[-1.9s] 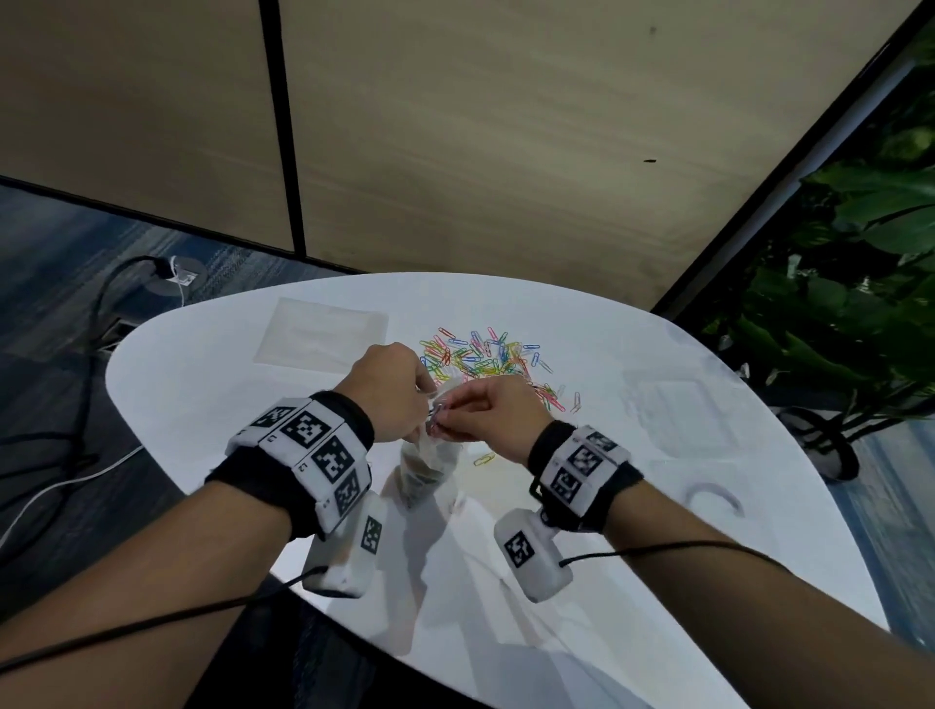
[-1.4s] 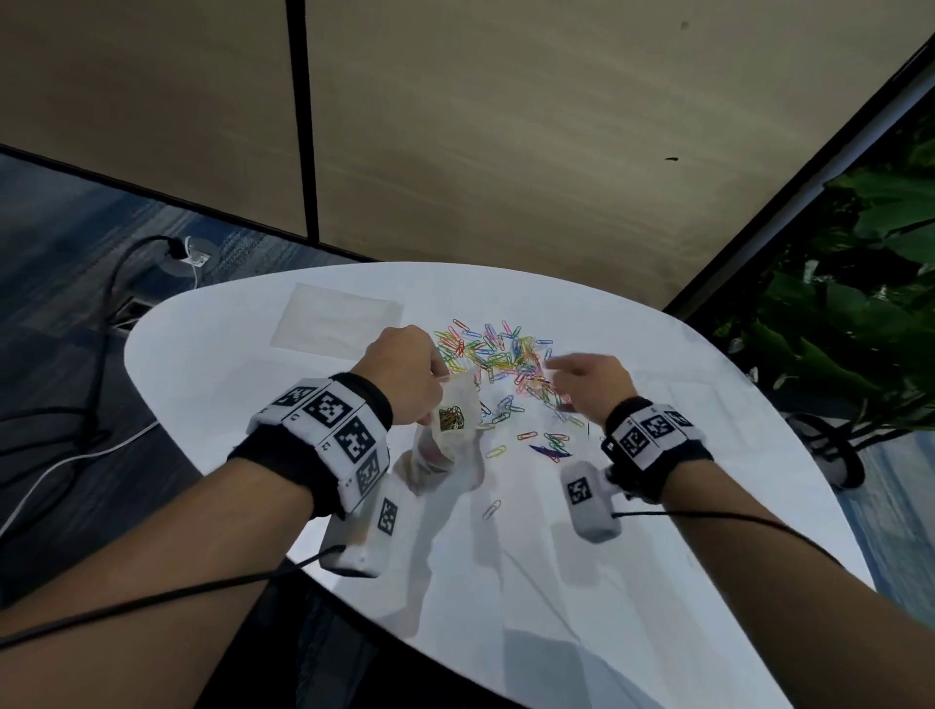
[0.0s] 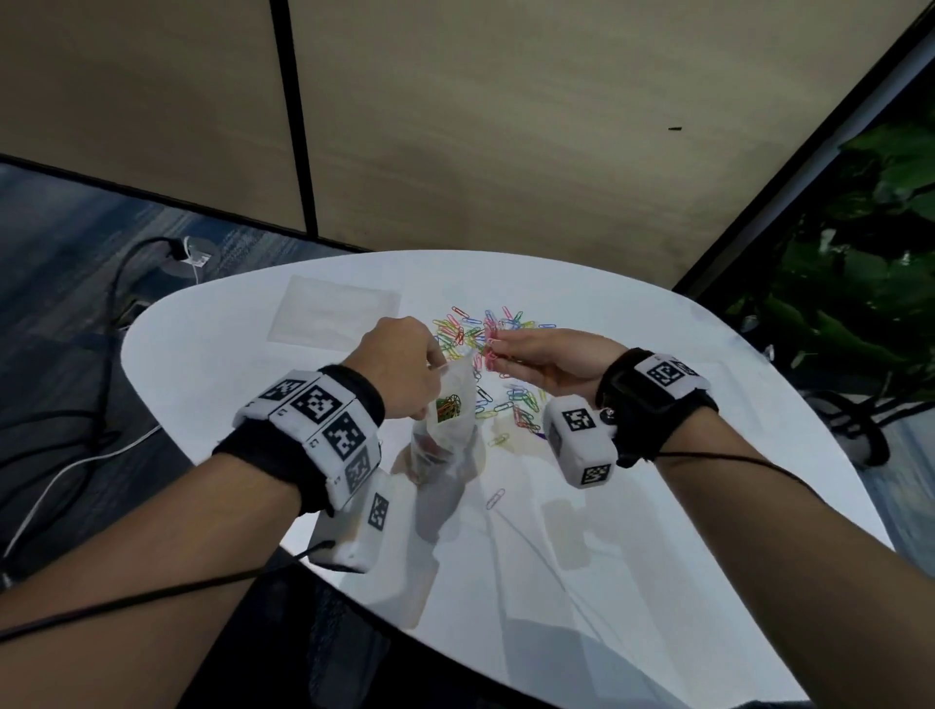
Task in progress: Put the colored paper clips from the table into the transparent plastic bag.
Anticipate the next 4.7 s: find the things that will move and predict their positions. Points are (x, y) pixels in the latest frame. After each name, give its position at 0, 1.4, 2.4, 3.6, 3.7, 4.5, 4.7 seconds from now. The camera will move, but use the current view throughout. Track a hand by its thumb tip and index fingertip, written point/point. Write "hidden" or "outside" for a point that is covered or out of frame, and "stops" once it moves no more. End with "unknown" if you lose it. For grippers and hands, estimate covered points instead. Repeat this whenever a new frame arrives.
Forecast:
transparent plastic bag: (446, 420) (434, 422) (429, 422) (375, 407) (361, 402) (376, 403) (385, 404)
colored paper clips: (488, 351) (489, 350) (457, 346) (464, 359) (457, 362) (484, 368) (478, 378)
left hand: (441, 363)/(444, 372) (415, 370)/(437, 376) (409, 365)/(427, 370) (340, 351)/(362, 354) (326, 348)/(351, 352) (354, 351)/(378, 358) (368, 354)/(390, 360)
right hand: (499, 343)/(485, 338) (496, 328)/(500, 316) (449, 375)/(438, 366) (465, 318)/(469, 308) (453, 320)/(460, 309) (482, 327)/(480, 320) (446, 337)/(437, 329)

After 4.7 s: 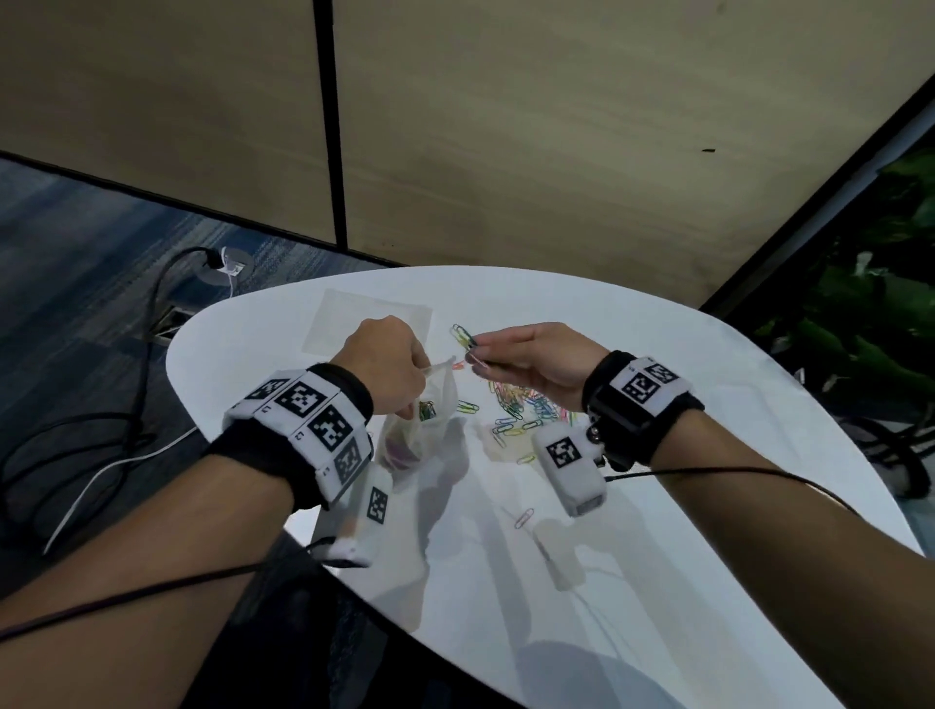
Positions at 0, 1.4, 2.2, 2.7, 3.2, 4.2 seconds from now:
transparent plastic bag: (421, 421) (407, 415) (421, 423) (428, 435) (420, 445) (398, 420)
colored paper clips: (514, 398) (528, 376) (534, 395) (457, 404) (448, 402) (544, 399)
left hand: (406, 371)/(427, 377) (378, 362)/(399, 369) (411, 371)/(428, 376) (438, 382)/(451, 389) (421, 374)/(443, 378) (371, 366)/(396, 372)
right hand: (483, 356)/(474, 348) (450, 375)/(444, 362) (552, 393)/(542, 392) (466, 402)/(464, 389) (445, 411)/(442, 397) (479, 481)/(466, 428)

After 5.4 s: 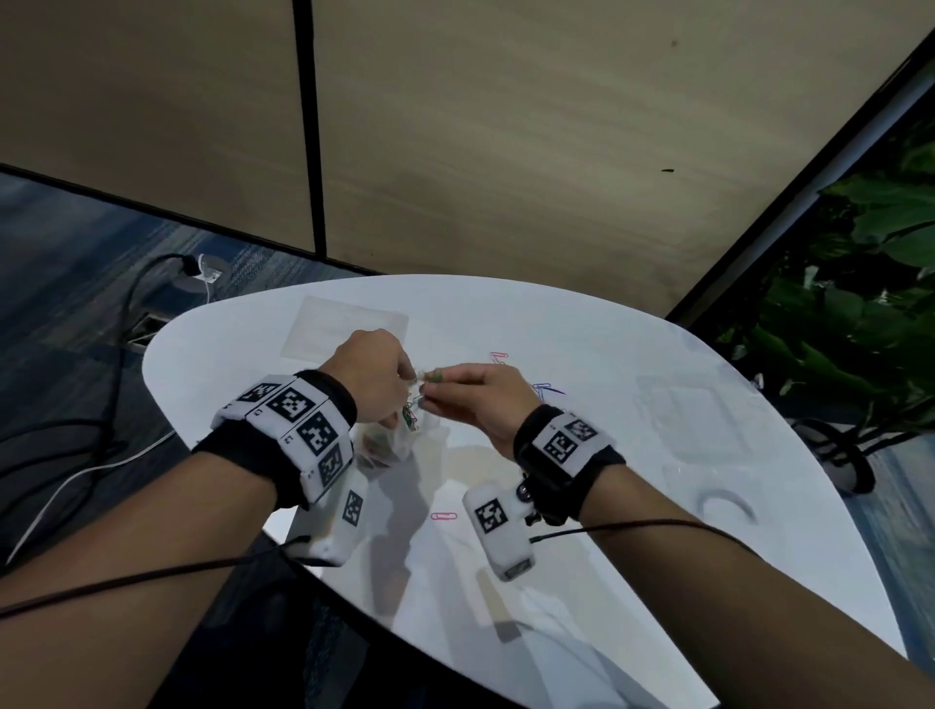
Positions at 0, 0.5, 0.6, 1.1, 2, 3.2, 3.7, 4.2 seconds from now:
transparent plastic bag: (394, 431) (396, 423) (396, 419) (398, 424) (438, 426) (423, 423) stops
colored paper clips: (430, 380) (511, 401) (511, 401) (521, 406) (518, 400) hidden (523, 416) (446, 397)
left hand: (395, 377)/(412, 384) (389, 373)/(407, 380) (379, 374)/(401, 379) (393, 375)/(409, 387) (430, 384)/(448, 390) (403, 372)/(423, 378) (416, 379)/(436, 386) (414, 376)/(426, 383)
right hand: (430, 394)/(430, 382) (451, 392)/(422, 392) (447, 450)/(426, 453) (528, 483)/(511, 443) (508, 381)/(504, 372) (492, 400)/(484, 392) (514, 367)/(514, 360) (446, 381)/(429, 377)

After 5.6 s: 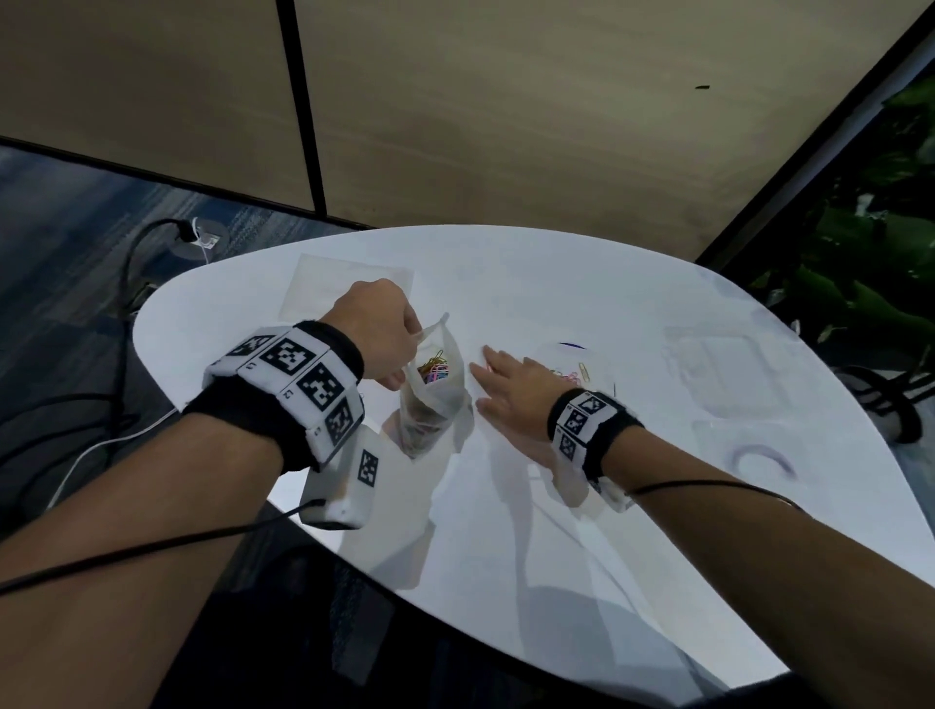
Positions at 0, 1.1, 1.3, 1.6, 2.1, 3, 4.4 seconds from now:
transparent plastic bag: (431, 387) (433, 401) (435, 407) (431, 409) (431, 392) (442, 395) (420, 388)
colored paper clips: (573, 377) (454, 363) (474, 369) (500, 378) (534, 389) (590, 426) (577, 427)
left hand: (398, 335)/(415, 338) (426, 345)/(439, 348) (435, 348)/(455, 352) (428, 340)/(448, 346) (409, 344)/(429, 347) (427, 343)/(447, 348) (386, 333)/(405, 336)
right hand: (481, 399)/(476, 361) (458, 373)/(451, 353) (458, 377)/(443, 371) (489, 357)/(458, 362) (527, 385)/(539, 366) (581, 391)/(581, 389) (560, 381)/(582, 376)

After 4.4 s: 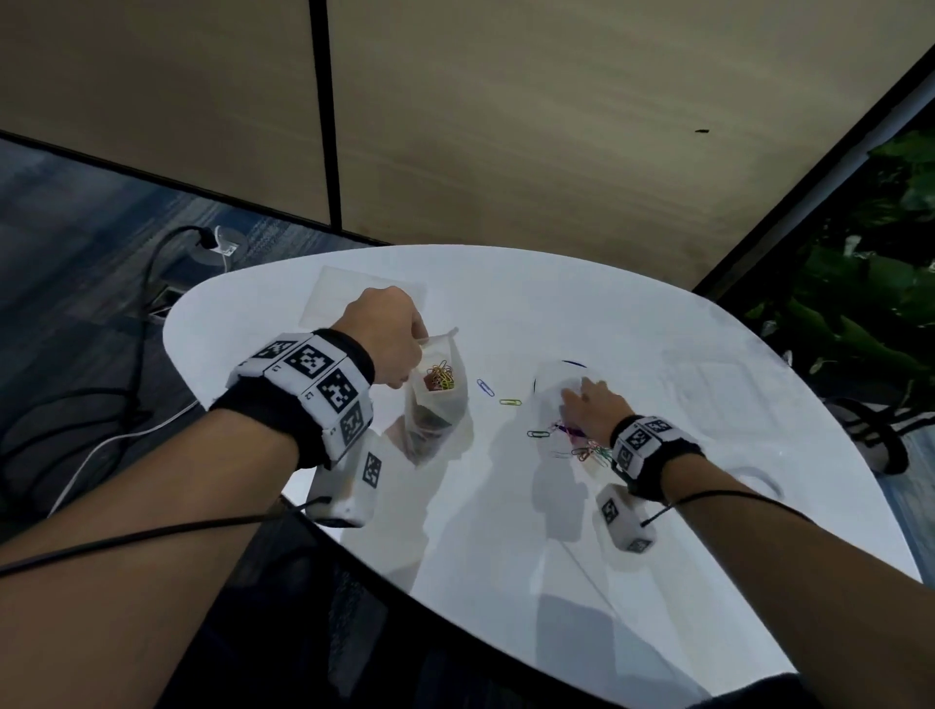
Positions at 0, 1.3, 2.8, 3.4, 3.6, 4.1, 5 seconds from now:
transparent plastic bag: (434, 395) (445, 398) (461, 397) stops
left hand: (406, 342)/(422, 345) (436, 345)/(450, 348) (453, 351)/(469, 355) (459, 355)/(480, 360) (459, 355)/(478, 359) (459, 361)/(479, 360) (455, 352)/(463, 360)
right hand: (563, 396)/(583, 393) (593, 435)/(587, 436) (576, 443)/(566, 422) (571, 465)/(558, 435) (578, 462)/(564, 457) (568, 443)/(570, 435) (559, 381)/(553, 378)

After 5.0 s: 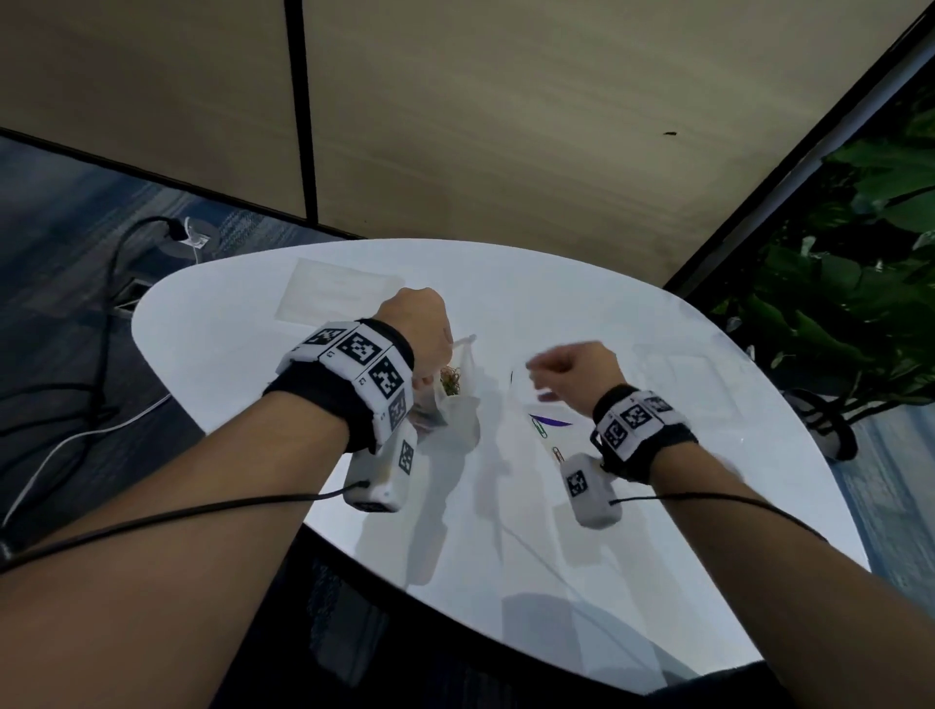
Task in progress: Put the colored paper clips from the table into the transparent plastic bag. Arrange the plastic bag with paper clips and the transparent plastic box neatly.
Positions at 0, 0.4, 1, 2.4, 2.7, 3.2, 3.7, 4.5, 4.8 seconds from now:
transparent plastic bag: (446, 389) (441, 390) (447, 394) (446, 416) (445, 415) (474, 395) (465, 382) stops
colored paper clips: (546, 439) (556, 450) (454, 389) (450, 431) (443, 419) (470, 407) (460, 395) stops
empty flat plastic bag: (337, 294) (337, 294) (337, 294) (337, 294) (337, 294) (337, 294) (337, 294) (353, 293) (422, 272)
transparent plastic box: (690, 386) (690, 386) (690, 386) (690, 386) (690, 386) (690, 386) (690, 386) (594, 394) (586, 406)
left hand: (433, 343)/(442, 351) (424, 352)/(433, 350) (444, 354)/(450, 358) (481, 347)/(486, 355) (488, 364)/(482, 366) (450, 333)/(445, 342) (394, 344)/(398, 346) (391, 323)/(385, 312) (416, 287)/(421, 278)
right hand: (535, 372)/(529, 368) (557, 433)/(550, 434) (555, 474)/(552, 461) (473, 364)/(477, 384) (487, 378)/(485, 392) (524, 362)/(520, 377) (632, 397)/(634, 377) (551, 440)/(544, 423) (614, 392)/(605, 393)

